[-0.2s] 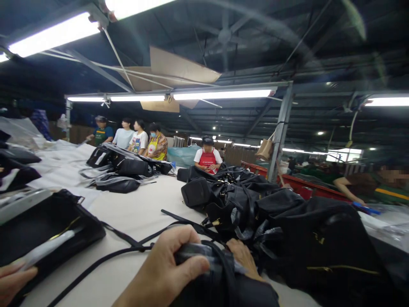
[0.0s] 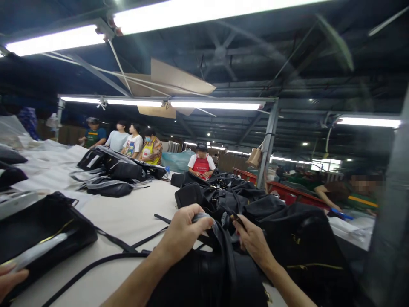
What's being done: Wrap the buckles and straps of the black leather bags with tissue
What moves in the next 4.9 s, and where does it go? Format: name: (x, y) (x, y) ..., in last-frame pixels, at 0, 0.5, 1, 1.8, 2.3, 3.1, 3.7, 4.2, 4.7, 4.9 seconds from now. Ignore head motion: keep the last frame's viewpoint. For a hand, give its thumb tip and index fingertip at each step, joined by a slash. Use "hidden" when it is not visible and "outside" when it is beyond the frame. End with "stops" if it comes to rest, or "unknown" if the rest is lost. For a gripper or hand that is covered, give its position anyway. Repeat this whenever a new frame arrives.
black leather bag with gold buckle: (208, 275) outside outside outside outside outside outside outside outside outside
left hand: (213, 221)/(207, 229) (233, 244)/(230, 251) (226, 236)/(227, 252) (225, 276)/(234, 271) (251, 298)/(251, 303) outside outside outside (239, 305)/(233, 297) outside/(234, 306)
right hand: (234, 222)/(231, 221) (245, 297)/(239, 279) (224, 259)/(224, 255) outside/(228, 286) (247, 299)/(242, 274) outside/(236, 252) outside/(239, 257) outside/(242, 250) outside/(241, 257) (234, 305)/(233, 255)

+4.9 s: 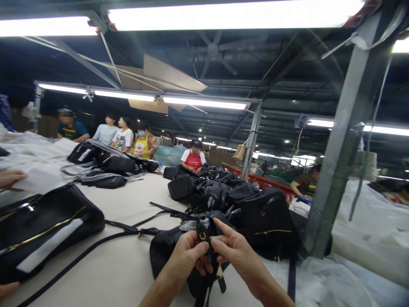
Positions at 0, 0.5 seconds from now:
left hand: (213, 241)/(210, 242) (211, 250)/(210, 247)
right hand: (209, 237)/(212, 218) (208, 248)/(210, 225)

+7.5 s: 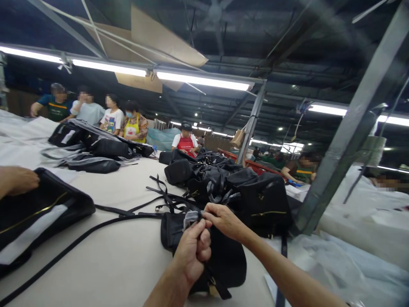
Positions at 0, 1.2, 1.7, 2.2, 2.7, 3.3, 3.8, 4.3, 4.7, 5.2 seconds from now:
black leather bag with gold buckle: (206, 254) (208, 237) (206, 238) (203, 233) (197, 217) (198, 227) (198, 226) (199, 226) (201, 228) (203, 234)
small white tissue sheet: hidden hidden hidden (285, 263) (212, 239) (215, 245) (207, 246) (203, 245) (193, 247) (199, 251)
left hand: (204, 214)/(206, 224) (204, 210)/(205, 213) (199, 209)/(203, 211) (201, 213)/(204, 217) (204, 218)/(207, 228) (203, 214)/(207, 222) (203, 217)/(201, 223) (204, 215)/(200, 219) (204, 216)/(202, 221) (200, 239)/(200, 248)

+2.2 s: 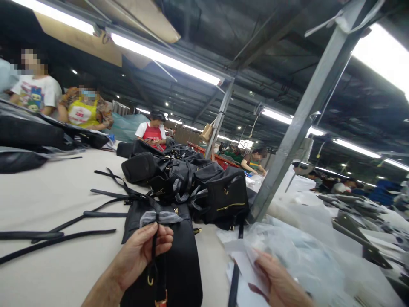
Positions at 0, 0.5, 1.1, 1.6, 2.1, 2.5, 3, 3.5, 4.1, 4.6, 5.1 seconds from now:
black leather bag with gold buckle: (163, 254) (155, 235) (155, 247) (157, 245) (158, 245) (160, 248) (162, 256) (162, 269) (163, 266) stops
small white tissue sheet: (249, 266) (175, 257) (178, 264) (167, 270) (161, 271) (146, 280) (155, 284) outside outside outside outside
left hand: (162, 226)/(165, 231) (164, 235)/(169, 246) (163, 229)/(169, 235) (164, 232)/(161, 239) (166, 228)/(160, 234) (166, 230)/(162, 237) (156, 268)/(157, 276) (153, 303)/(151, 306) outside outside outside
right hand: (244, 251)/(243, 255) (183, 239)/(173, 254) (179, 254)/(174, 243) (167, 255)/(163, 254) (163, 257)/(156, 255) (158, 259)/(148, 261) (160, 263)/(155, 260) (152, 279)/(156, 289) outside outside (135, 304)/outside

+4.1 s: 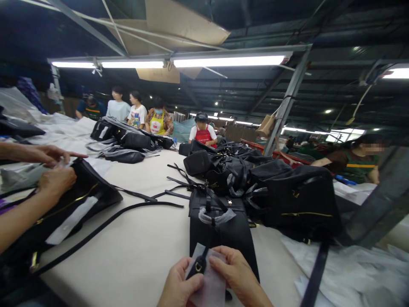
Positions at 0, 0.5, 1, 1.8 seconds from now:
small white tissue sheet: (208, 277) (201, 271) (202, 270) (210, 276)
left hand: (205, 276)/(201, 270) (196, 263)/(194, 266) (199, 269)/(196, 269) (207, 277)/(204, 279)
right hand: (208, 259)/(206, 260) (203, 255)/(201, 260) (202, 252)/(207, 261) (203, 256)/(210, 263)

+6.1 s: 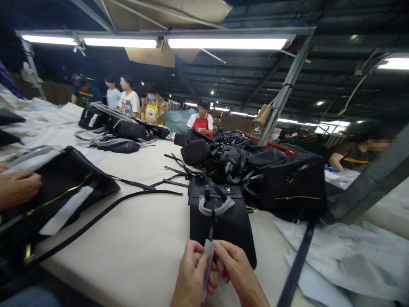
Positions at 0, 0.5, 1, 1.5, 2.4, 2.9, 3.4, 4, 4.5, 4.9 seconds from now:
small white tissue sheet: (207, 266) (210, 261) (202, 266) (207, 275) hidden hidden (209, 257) (201, 269) (200, 279) (198, 283)
left hand: (212, 247)/(206, 256) (212, 251)/(214, 250) (207, 245)/(205, 253) (210, 246)/(204, 253) unknown
right hand: (211, 238)/(211, 259) (210, 236)/(213, 256) (207, 242)/(212, 252) (207, 243)/(203, 248) outside outside (231, 277)/(232, 295) (208, 251)/(212, 270) (211, 262)/(210, 275) (205, 264)/(209, 284)

